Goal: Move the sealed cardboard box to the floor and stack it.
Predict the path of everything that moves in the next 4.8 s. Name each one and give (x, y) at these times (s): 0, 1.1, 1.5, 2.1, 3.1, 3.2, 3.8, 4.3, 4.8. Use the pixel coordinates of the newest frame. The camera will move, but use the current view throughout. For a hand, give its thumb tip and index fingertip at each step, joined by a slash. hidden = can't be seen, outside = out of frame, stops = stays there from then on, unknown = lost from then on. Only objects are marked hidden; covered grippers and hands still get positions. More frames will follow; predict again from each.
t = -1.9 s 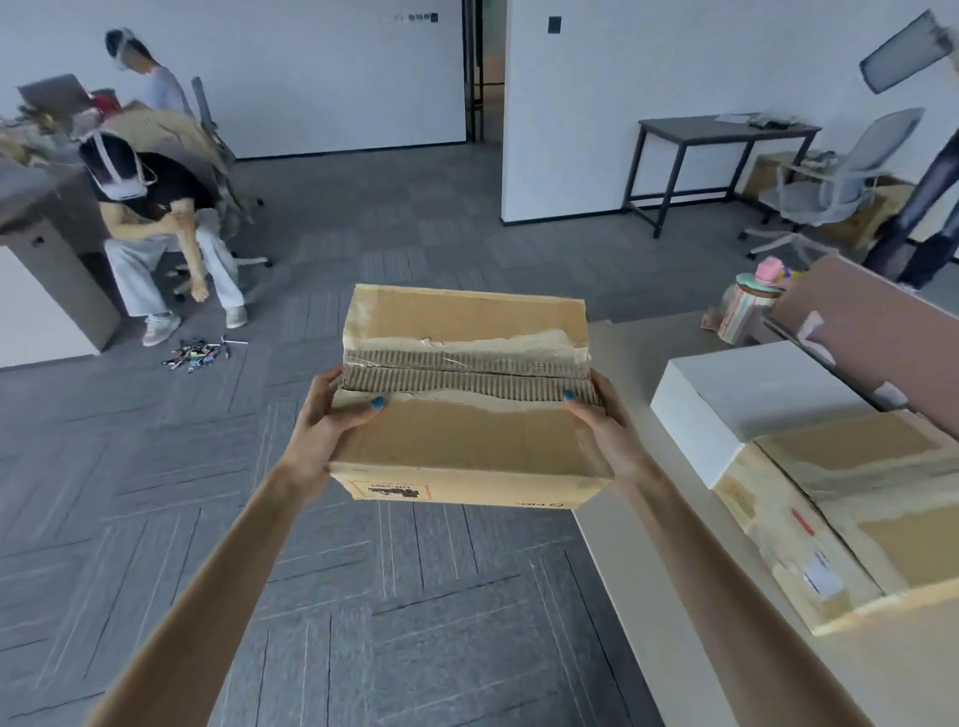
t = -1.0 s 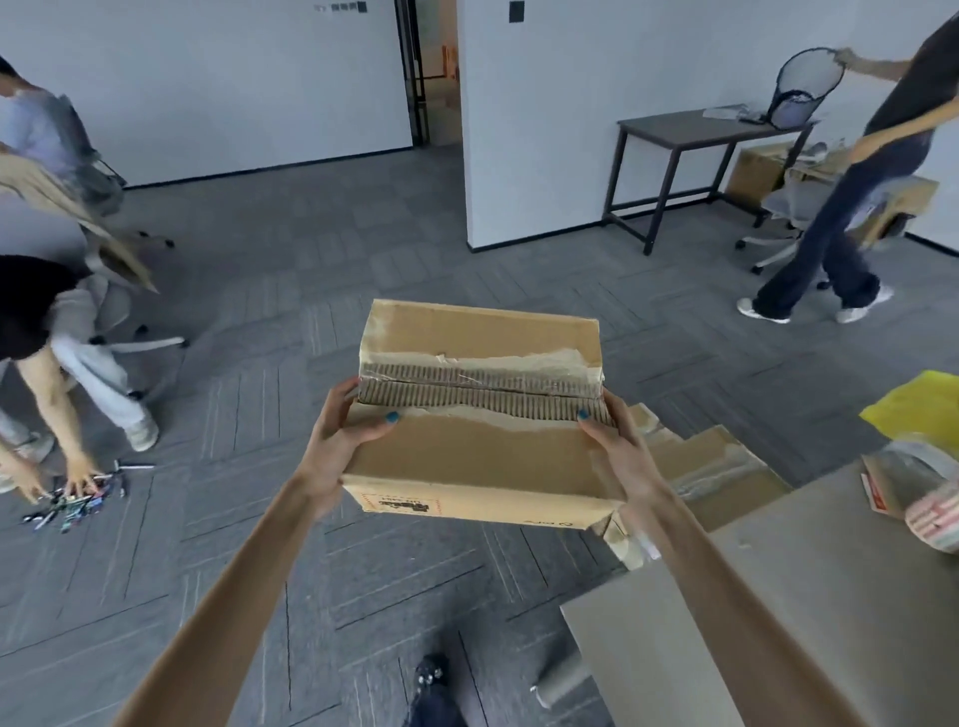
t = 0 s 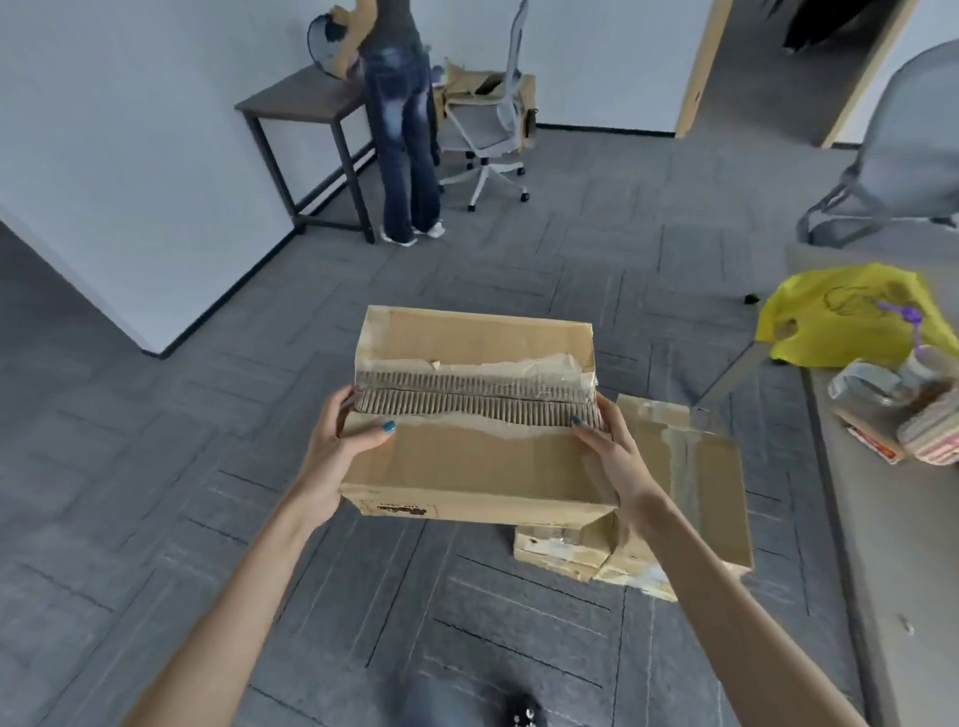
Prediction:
cardboard box with torn corrugated strip: (475, 412) (561, 344) (574, 383) (573, 436) (576, 468) stops
left hand: (397, 427)/(363, 382) (525, 296)/(550, 274) (557, 333)/(585, 319) (562, 389)/(590, 381) (565, 424)/(588, 416) (565, 425)/(588, 416) (556, 392)/(581, 391) (531, 374)/(559, 386) (587, 575)/(628, 600)
right hand: (573, 424)/(581, 393) (572, 399)/(602, 403) (566, 434)/(592, 446) (553, 483)/(575, 497) (561, 511)/(583, 527) (560, 509)/(583, 531) (539, 456)/(569, 472) (513, 419)/(543, 433) (560, 651)/(602, 682)

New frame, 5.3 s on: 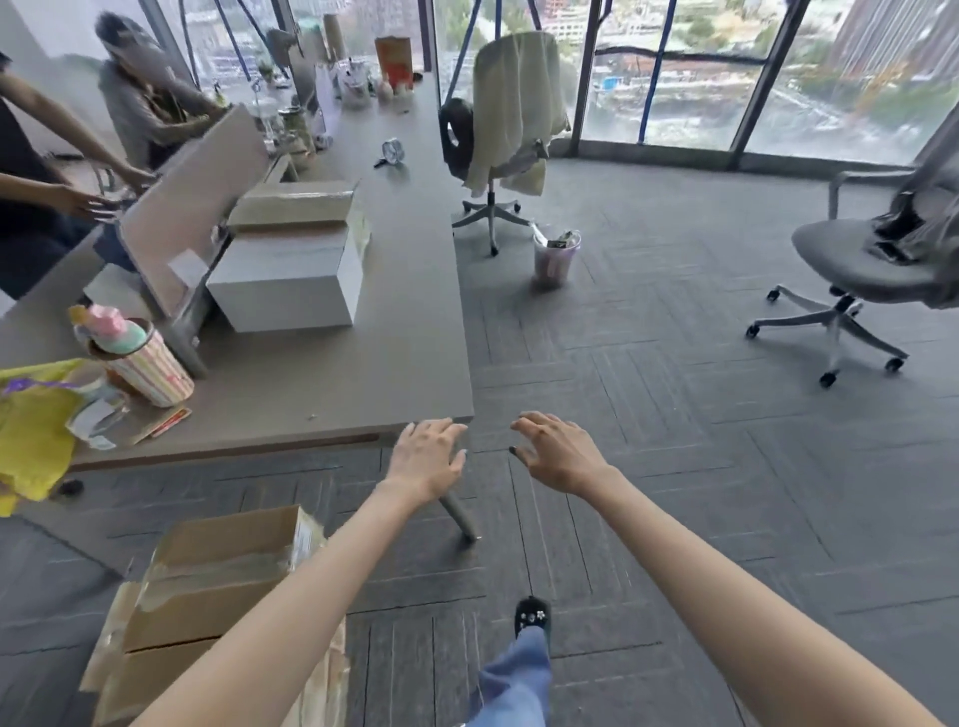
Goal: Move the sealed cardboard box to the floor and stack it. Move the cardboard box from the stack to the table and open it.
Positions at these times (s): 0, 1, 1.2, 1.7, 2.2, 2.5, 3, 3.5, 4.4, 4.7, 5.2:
taped cardboard box with labels: (297, 210) (297, 210) (297, 210) (297, 210) (304, 214) (312, 213) (350, 197) (359, 189) (366, 174) (359, 189) (356, 196)
left hand: (463, 449)/(464, 422) (479, 211)/(468, 207) (456, 202)/(443, 196) (374, 180)/(356, 177) (336, 206)/(308, 213) (345, 205)/(319, 206) (383, 190)/(358, 194) (402, 183)/(373, 181) (387, 168)/(372, 157) (382, 185)/(362, 187) (376, 195)/(358, 200)
right hand: (514, 444)/(512, 421) (501, 197)/(490, 194) (477, 187)/(464, 185) (392, 166)/(379, 166) (344, 180)/(340, 175) (353, 184)/(349, 181) (386, 169)/(380, 165) (406, 170)/(376, 156) (392, 140)/(374, 136) (382, 150)/(371, 151) (382, 160)/(372, 165)

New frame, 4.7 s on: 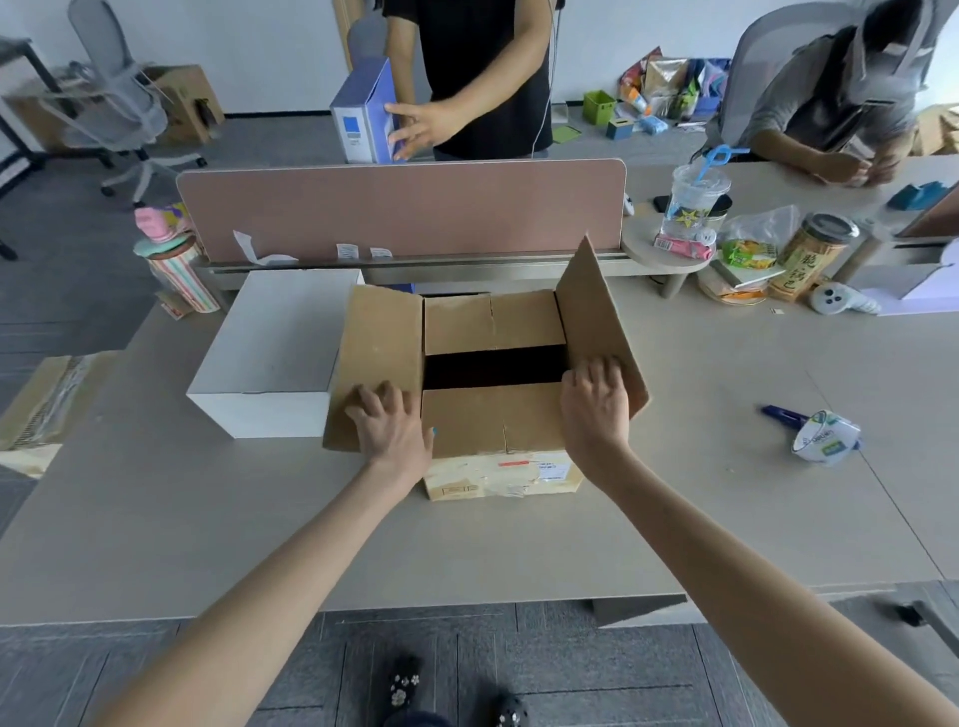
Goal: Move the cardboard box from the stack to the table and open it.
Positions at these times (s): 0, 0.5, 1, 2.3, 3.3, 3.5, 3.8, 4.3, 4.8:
left hand: (429, 425)/(403, 392) (428, 421)/(411, 393) (430, 416)/(413, 383) (471, 487)/(479, 453) (471, 474)/(467, 448) (468, 436)/(465, 415) (475, 381)/(477, 358) (465, 341)/(475, 324) (465, 265)/(464, 218)
right hand: (586, 406)/(583, 386) (594, 416)/(580, 399) (587, 410)/(586, 380) (524, 483)/(523, 440) (526, 465)/(527, 450) (525, 424)/(528, 412) (520, 377)/(521, 360) (518, 331)/(512, 318) (519, 262)/(522, 214)

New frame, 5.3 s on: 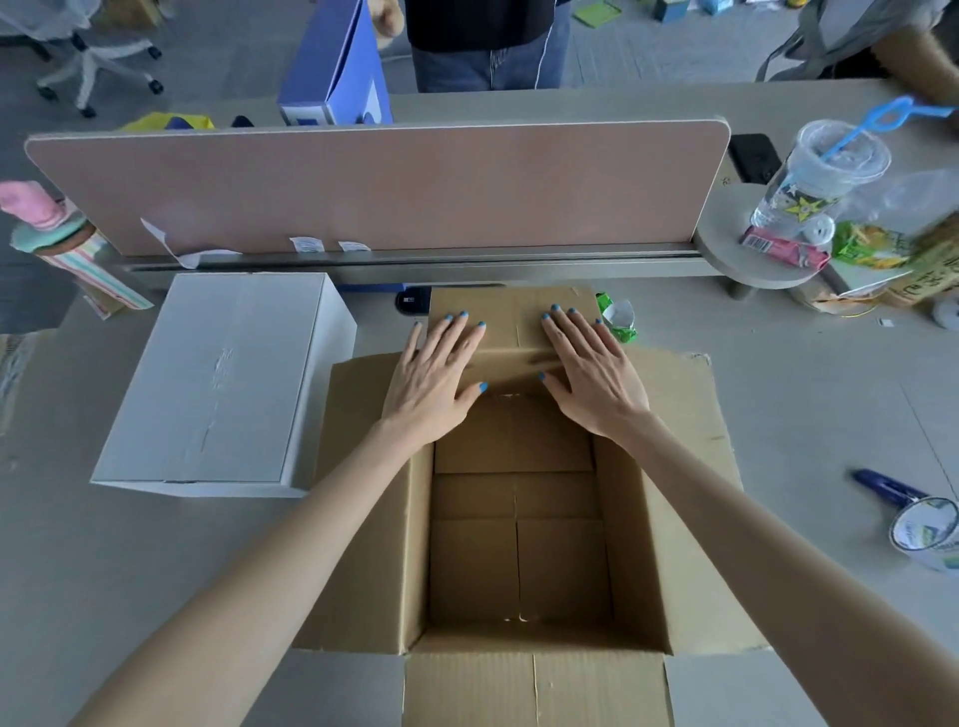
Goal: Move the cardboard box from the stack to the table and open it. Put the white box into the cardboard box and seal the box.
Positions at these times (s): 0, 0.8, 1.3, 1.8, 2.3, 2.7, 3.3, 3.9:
taped cardboard box with labels: (524, 498) (526, 508) (543, 505) stops
white box: (222, 382) (222, 382) (222, 382) (222, 382) (222, 382) (228, 388) (197, 399) (60, 367)
left hand: (480, 383)/(476, 323) (481, 389)/(481, 342) (408, 467)/(411, 419) (225, 535)/(220, 487) (143, 429)/(134, 388) (159, 425)/(118, 370) (133, 444)/(113, 400) outside
right hand: (542, 372)/(551, 314) (562, 383)/(553, 342) (497, 463)/(488, 413) (339, 512)/(333, 464) (255, 425)/(284, 382) (245, 412)/(304, 376) (202, 435)/(258, 385) (86, 430)/(128, 331)

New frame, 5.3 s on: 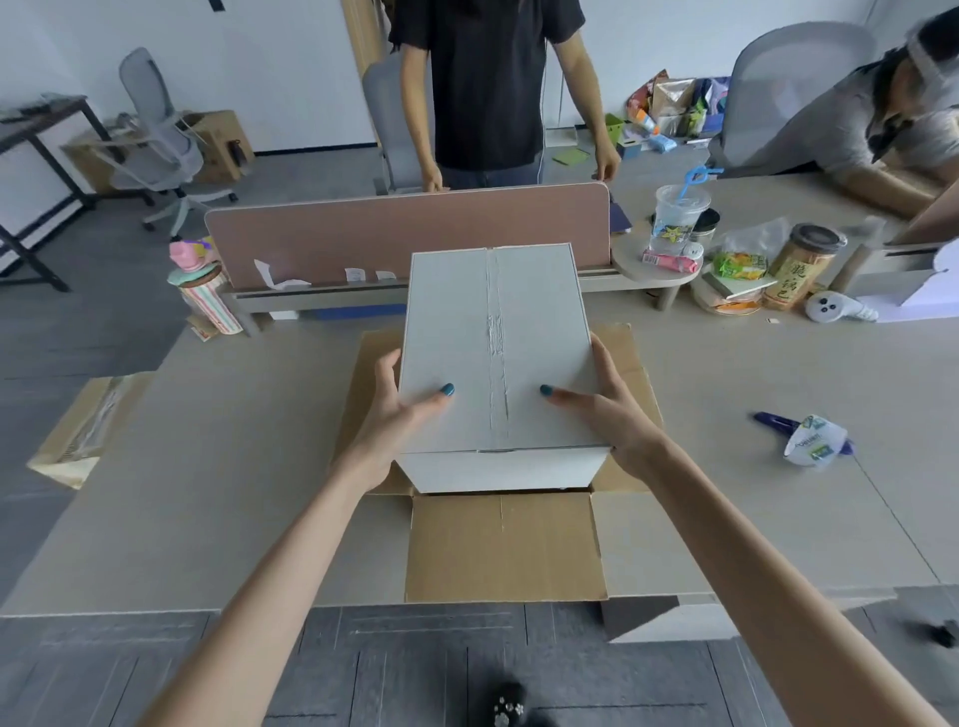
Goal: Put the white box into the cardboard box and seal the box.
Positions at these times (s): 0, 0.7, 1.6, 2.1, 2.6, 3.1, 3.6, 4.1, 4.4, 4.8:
taped cardboard box with labels: (502, 480) (502, 480) (502, 480) (502, 480) (506, 435) (503, 429) (502, 424) (503, 420) (501, 417) (505, 424)
white box: (496, 363) (496, 395) (499, 413) (500, 391) stops
left hand: (450, 394)/(417, 355) (461, 404)/(436, 377) (447, 442)/(452, 427) (378, 536)/(452, 491) (429, 487)/(422, 462) (451, 474)/(446, 439) (461, 398)/(458, 368) (451, 336)/(440, 312) (419, 302)/(423, 300) (438, 346)/(446, 334)
right hand: (544, 394)/(563, 333) (529, 408)/(557, 372) (516, 461)/(547, 421) (614, 529)/(568, 494) (574, 487)/(590, 464) (556, 470)/(548, 445) (537, 402)/(533, 376) (539, 332)/(556, 309) (557, 312)/(551, 310) (555, 340)/(552, 329)

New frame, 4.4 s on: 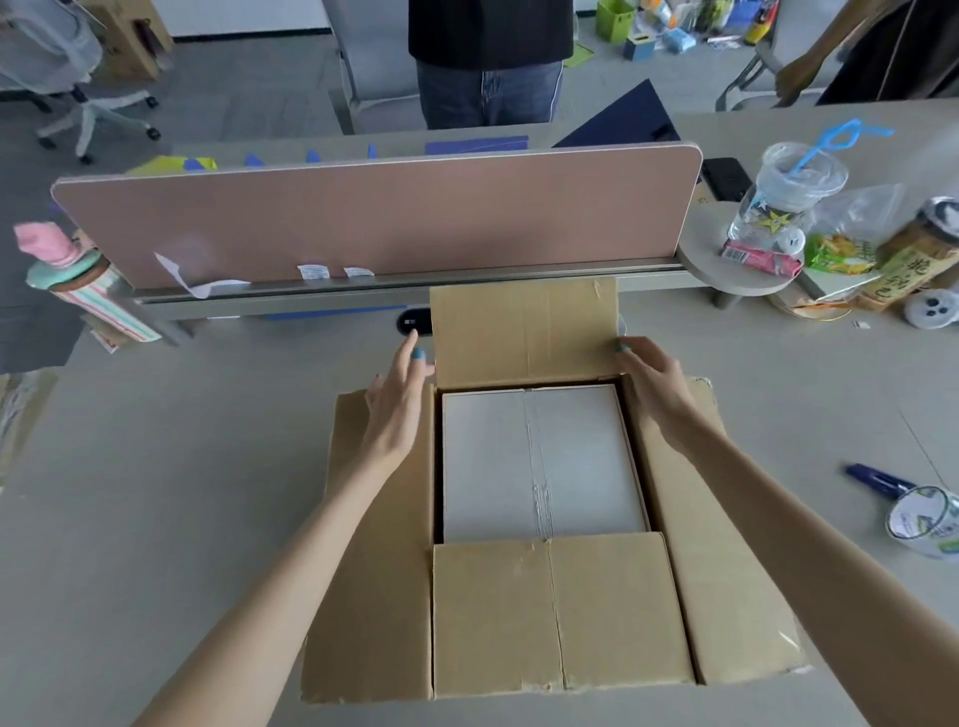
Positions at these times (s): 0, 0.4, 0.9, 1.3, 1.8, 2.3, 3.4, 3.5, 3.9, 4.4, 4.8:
taped cardboard box with labels: (542, 517) (546, 524) (546, 526) (550, 524) (556, 535) (547, 530) (657, 478) (655, 476) (634, 476) stops
left hand: (417, 351)/(420, 332) (446, 411)/(456, 386) (382, 381)/(372, 392) (397, 356)/(402, 360) (505, 390)/(500, 377) (509, 479)/(500, 429) (628, 433)/(620, 390) (648, 436)/(643, 391) (818, 492)/(800, 460) (941, 585)/(927, 543) (934, 582)/(927, 546)
right hand: (620, 353)/(609, 349) (618, 399)/(611, 378) (612, 383)/(633, 374) (643, 352)/(651, 351) (594, 333)/(594, 339) (572, 476)/(561, 431) (687, 433)/(675, 395) (711, 446)/(698, 411) (883, 498)/(855, 473) outside outside/(941, 496)

